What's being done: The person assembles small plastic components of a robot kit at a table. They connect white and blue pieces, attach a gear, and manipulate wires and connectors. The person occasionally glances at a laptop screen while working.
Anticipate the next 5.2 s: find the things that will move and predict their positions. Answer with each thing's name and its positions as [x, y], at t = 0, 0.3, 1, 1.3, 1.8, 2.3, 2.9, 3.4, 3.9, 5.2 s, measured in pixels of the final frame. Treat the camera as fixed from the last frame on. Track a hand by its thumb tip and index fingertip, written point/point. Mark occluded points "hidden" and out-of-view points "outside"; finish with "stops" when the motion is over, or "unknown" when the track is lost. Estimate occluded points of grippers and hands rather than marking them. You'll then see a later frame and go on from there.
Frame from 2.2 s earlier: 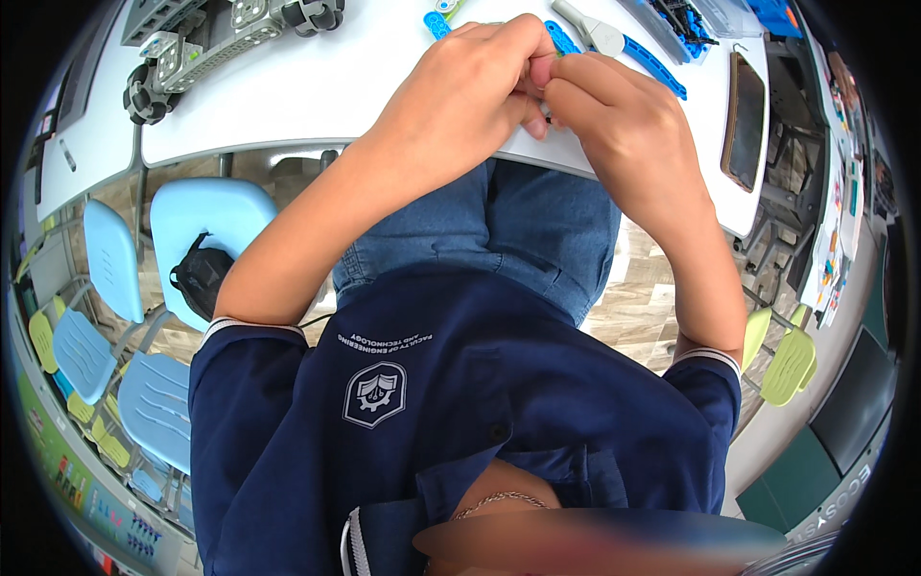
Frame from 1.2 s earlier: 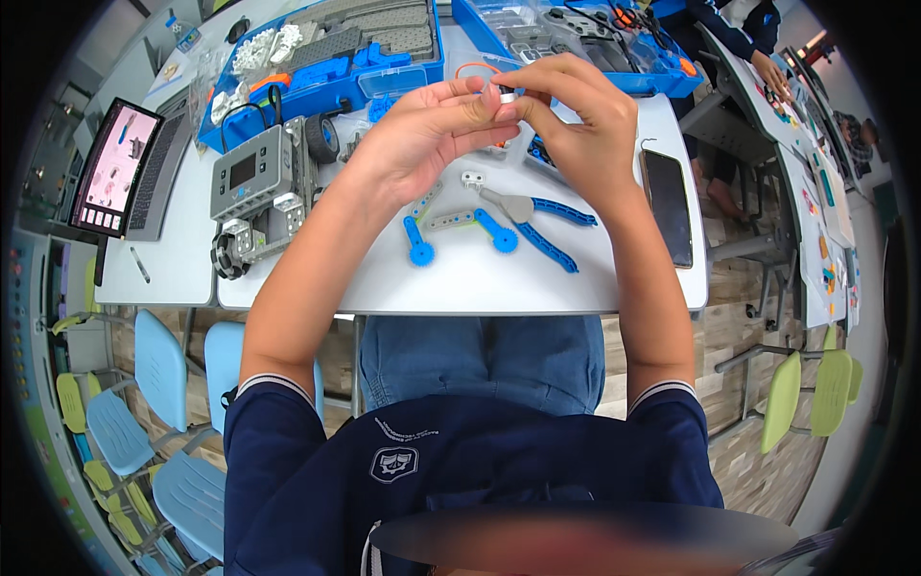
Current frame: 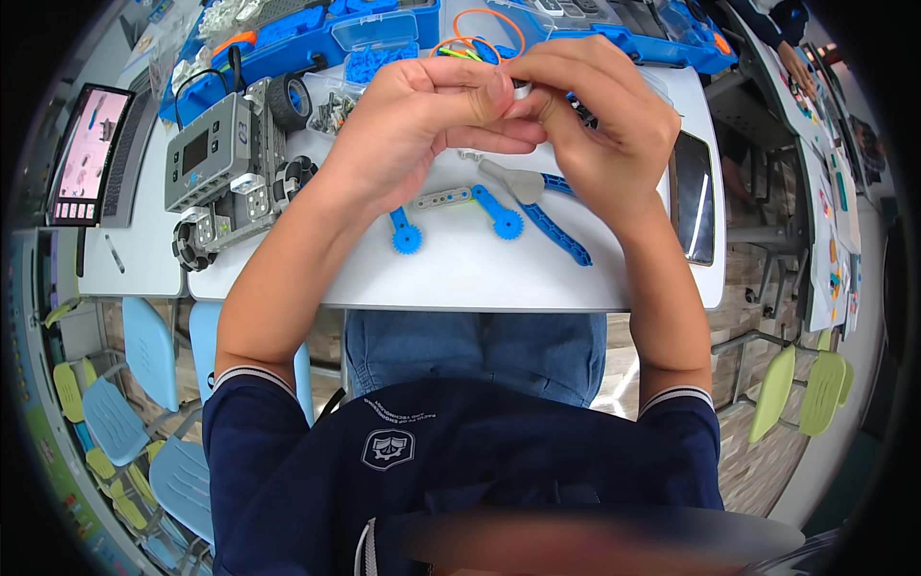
small white and dark gray connector: [520, 89] [521, 68] [528, 62] [524, 88] [518, 88] [530, 67] [526, 67] [533, 73] [530, 87] [530, 81]
left hand: [504, 84]/[519, 91] [496, 59]/[518, 57] [508, 87]/[495, 36] [484, 94]/[498, 75] [499, 102]/[487, 75] [501, 83]/[497, 55] [511, 77]/[523, 42] [506, 80]/[522, 45] [501, 92]/[518, 61] [482, 83]/[489, 63]
right hand: [539, 87]/[516, 68] [533, 77]/[516, 46] [530, 74]/[526, 40] [536, 88]/[525, 56] [528, 94]/[531, 76] [534, 75]/[532, 47] [556, 74]/[561, 49] [559, 74]/[560, 57] [554, 84]/[554, 71] [542, 81]/[549, 83]

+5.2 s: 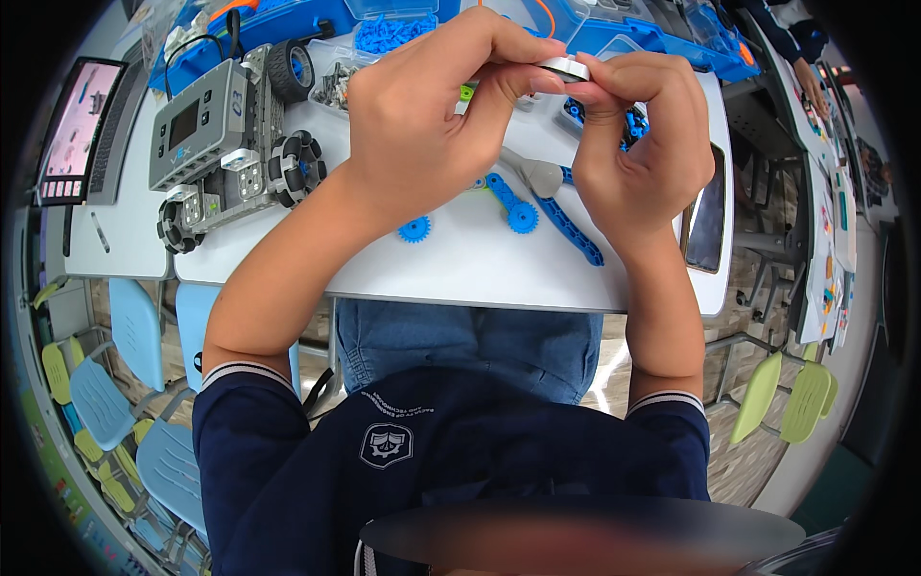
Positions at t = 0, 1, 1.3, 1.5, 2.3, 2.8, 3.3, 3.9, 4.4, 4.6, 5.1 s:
small white and dark gray connector: [566, 69] [554, 52] [562, 54] [565, 56] [569, 39] hidden hidden hidden hidden hidden [609, 27]
gray and green beam linkage with blue gear: [414, 228] [414, 228] [414, 228] [414, 228] [414, 228] hidden hidden [541, 224] [544, 149] [540, 103] [521, 33]
left hand: [512, 65]/[524, 44] [516, 49]/[536, 41] [530, 61]/[538, 45] [533, 63]/[542, 45] [479, 25]/[487, 5] [446, 179]/[412, 146] [440, 144]/[426, 116] [593, 197]/[616, 179] [599, 101]/[637, 103] [599, 58]/[625, 62] [548, 42]/[565, 20]
right hand: [576, 71]/[589, 75] [568, 60]/[584, 68] [572, 61]/[588, 67] [576, 63]/[592, 68] [576, 36]/[565, 15] [504, 120]/[498, 103] [500, 121]/[503, 111] [534, 152]/[525, 129] [568, 105]/[567, 75] [577, 57]/[575, 20] [610, 41]/[600, 7]

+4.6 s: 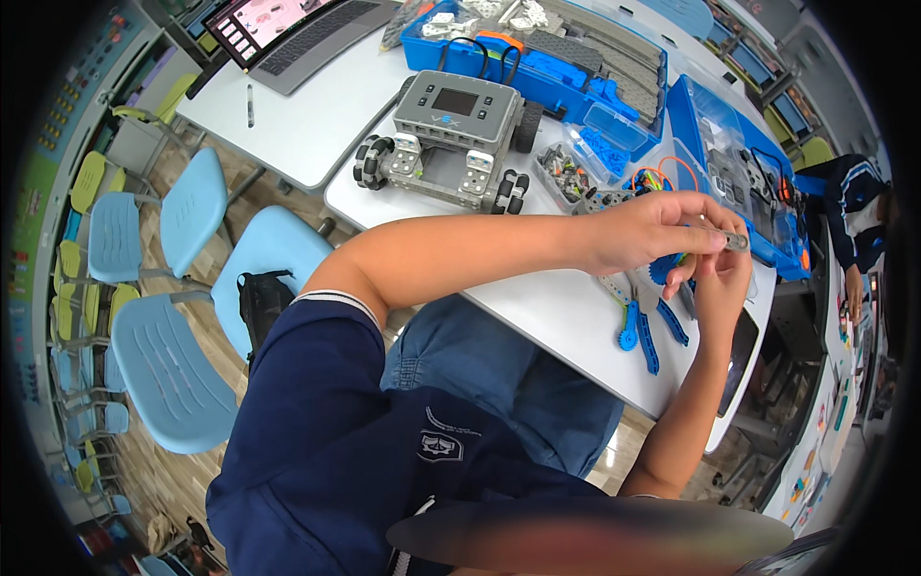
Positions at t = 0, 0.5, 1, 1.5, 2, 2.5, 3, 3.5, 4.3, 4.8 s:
small white and dark gray connector: hidden [727, 217] [738, 218] [725, 217] [742, 216] [720, 225] [714, 228] [739, 228] [727, 218] [710, 224]
gray and green beam linkage with blue gear: [694, 251] [694, 207] [709, 209] [704, 230] [690, 214] [693, 208] [678, 233] [681, 225] stops
left hand: [722, 239]/[731, 246] [696, 215]/[707, 203] [694, 223]/[699, 190] [694, 250]/[693, 218] [683, 224]/[701, 199] [673, 218]/[707, 176] [696, 222]/[692, 232] [696, 222]/[698, 223] [695, 214]/[700, 213] [696, 194]/[692, 219]
right hand: [700, 229]/[709, 203] [724, 227]/[727, 202] [737, 229]/[746, 207] [711, 231]/[738, 206] [746, 225]/[746, 201] [728, 220]/[722, 205] [716, 229]/[712, 213] [744, 233]/[741, 206] [734, 226]/[727, 200] [720, 228]/[712, 212]

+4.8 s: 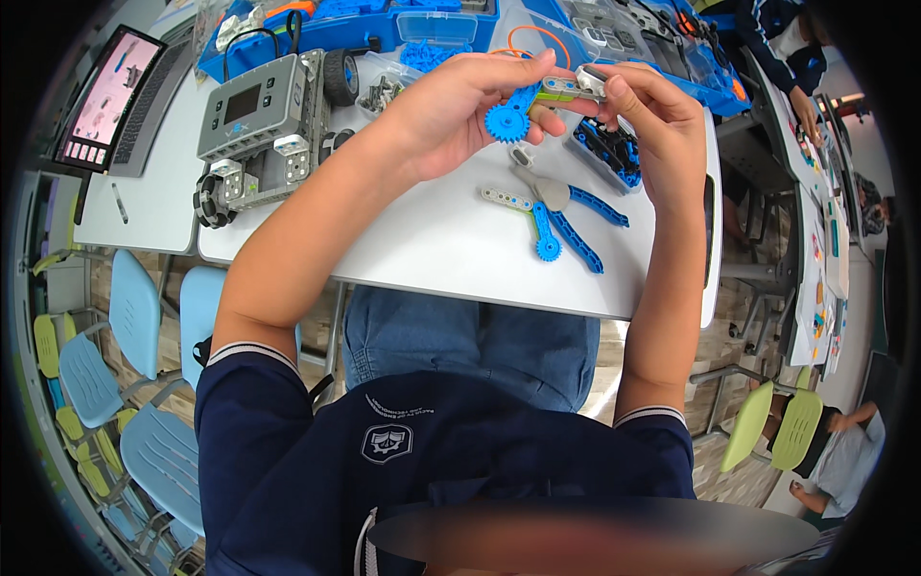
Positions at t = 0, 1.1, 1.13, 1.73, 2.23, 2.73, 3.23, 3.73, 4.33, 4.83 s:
small white and dark gray connector: [591, 81] [628, 65] [627, 66] [610, 79] [596, 78] [587, 75] [581, 78] [575, 86] [571, 88] hidden
gray and green beam linkage with blue gear: [535, 95] [560, 116] [558, 115] [537, 102] [530, 97] [529, 93] [528, 95] [523, 114] [518, 111] [526, 127]
left hand: [551, 53]/[567, 84] [565, 76]/[586, 110] [568, 78]/[588, 109] [564, 77]/[572, 95] [559, 72]/[569, 83] [556, 71]/[567, 77] [556, 71]/[566, 80] [563, 94]/[571, 108] [557, 80]/[568, 96] [569, 82]/[581, 107]
right hand: [605, 80]/[590, 67] [635, 72]/[624, 49] [635, 72]/[624, 49] [606, 85]/[600, 60] [596, 95]/[592, 58] [595, 93]/[594, 65] [598, 84]/[593, 63] [592, 90]/[587, 70] [594, 91]/[585, 78] [607, 106]/[588, 93]

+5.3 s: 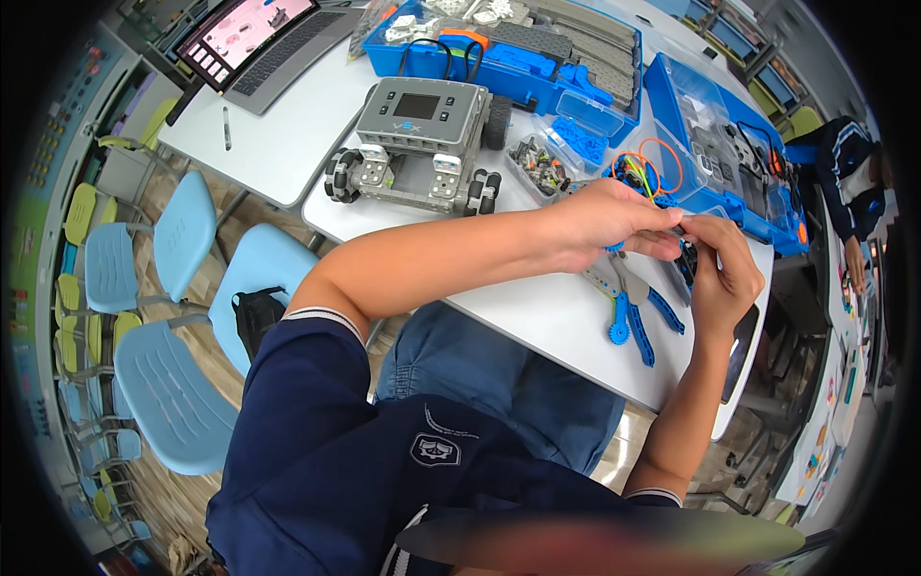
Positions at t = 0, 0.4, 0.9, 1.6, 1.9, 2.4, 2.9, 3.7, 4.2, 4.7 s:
gray and green beam linkage with blue gear: [620, 242] [620, 245] [648, 199] [658, 195] [648, 189] [651, 193] stops
left hand: [680, 212]/[681, 228] [680, 214]/[678, 230] [682, 213]/[681, 210] [670, 209]/[678, 193] [662, 206]/[673, 185] [665, 211]/[681, 186] [661, 211]/[685, 190] [660, 214]/[685, 195] [662, 210]/[681, 185] [667, 214]/[678, 200]
right hand: [700, 234]/[691, 223] [698, 236]/[692, 225] [685, 220]/[689, 212] [695, 217]/[695, 210] [694, 212]/[696, 206] [691, 214]/[696, 209] [699, 218]/[696, 217] [696, 221]/[691, 218] [751, 239]/[761, 231] [777, 266]/[778, 234]

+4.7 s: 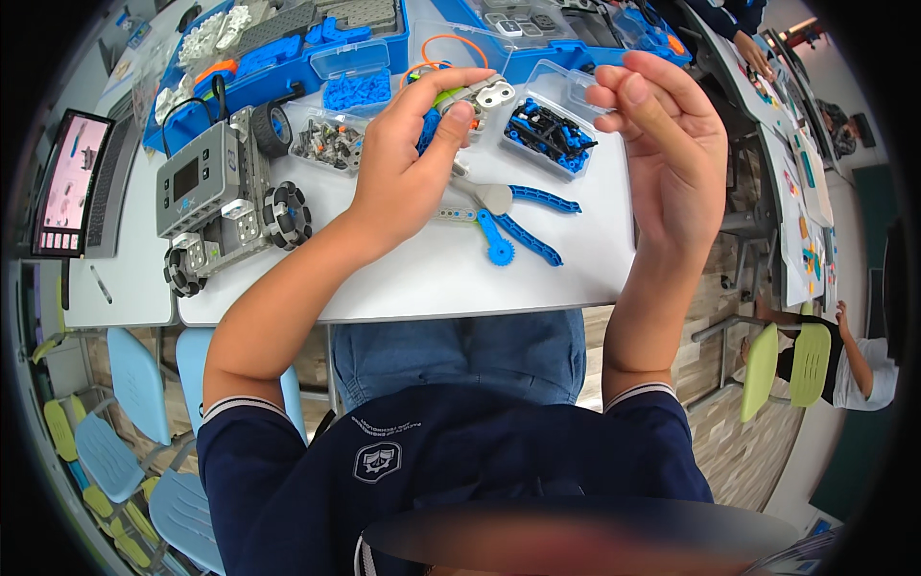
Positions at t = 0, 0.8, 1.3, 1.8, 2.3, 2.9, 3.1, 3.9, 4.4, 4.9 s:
small white and dark gray connector: [495, 95] [513, 148] [508, 143] [500, 134] [495, 130] [491, 126] [492, 131] hidden hidden hidden
gray and green beam linkage with blue gear: [446, 105] [492, 149] [488, 145] [481, 137] [475, 135] [470, 132] [470, 130] [470, 117] hidden hidden
left hand: [472, 108]/[484, 84] [512, 168]/[515, 130] [509, 160]/[507, 128] [506, 151]/[500, 115] [503, 150]/[493, 120] [500, 143]/[487, 115] [497, 146]/[487, 118] [490, 130]/[481, 76] [481, 118]/[474, 97] [484, 123]/[479, 97]
right hand: [638, 90]/[621, 52] [521, 69]/[531, 59] [526, 62]/[523, 66] [503, 78]/[507, 88] [510, 73]/[506, 87] [534, 53]/[515, 79] [544, 52]/[520, 77] [529, 77]/[503, 62] [520, 81]/[479, 88] [514, 72]/[474, 91]

